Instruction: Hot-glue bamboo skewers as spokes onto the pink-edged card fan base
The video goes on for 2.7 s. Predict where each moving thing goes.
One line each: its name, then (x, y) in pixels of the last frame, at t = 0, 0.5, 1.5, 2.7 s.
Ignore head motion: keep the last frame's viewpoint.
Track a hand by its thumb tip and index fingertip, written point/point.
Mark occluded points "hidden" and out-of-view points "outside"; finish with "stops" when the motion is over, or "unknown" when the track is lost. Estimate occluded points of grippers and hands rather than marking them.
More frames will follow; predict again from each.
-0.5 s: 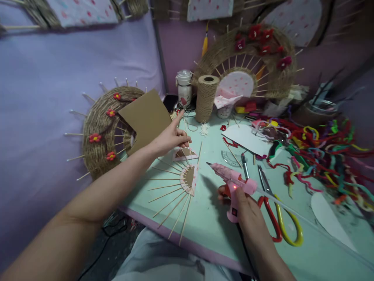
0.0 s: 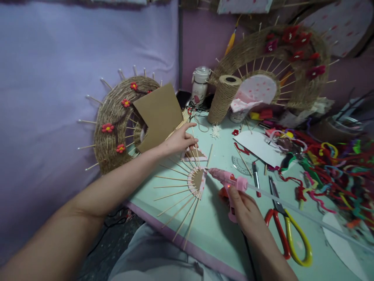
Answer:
bamboo skewer: (196, 151) (198, 148) (199, 150) (212, 203)
left hand: (197, 140)/(197, 126) (200, 143)/(198, 127) (199, 143)/(198, 128) (274, 219)/(277, 221)
right hand: (228, 184)/(222, 201) (224, 185)/(224, 206) (222, 186)/(230, 211) (212, 182)/(215, 196)

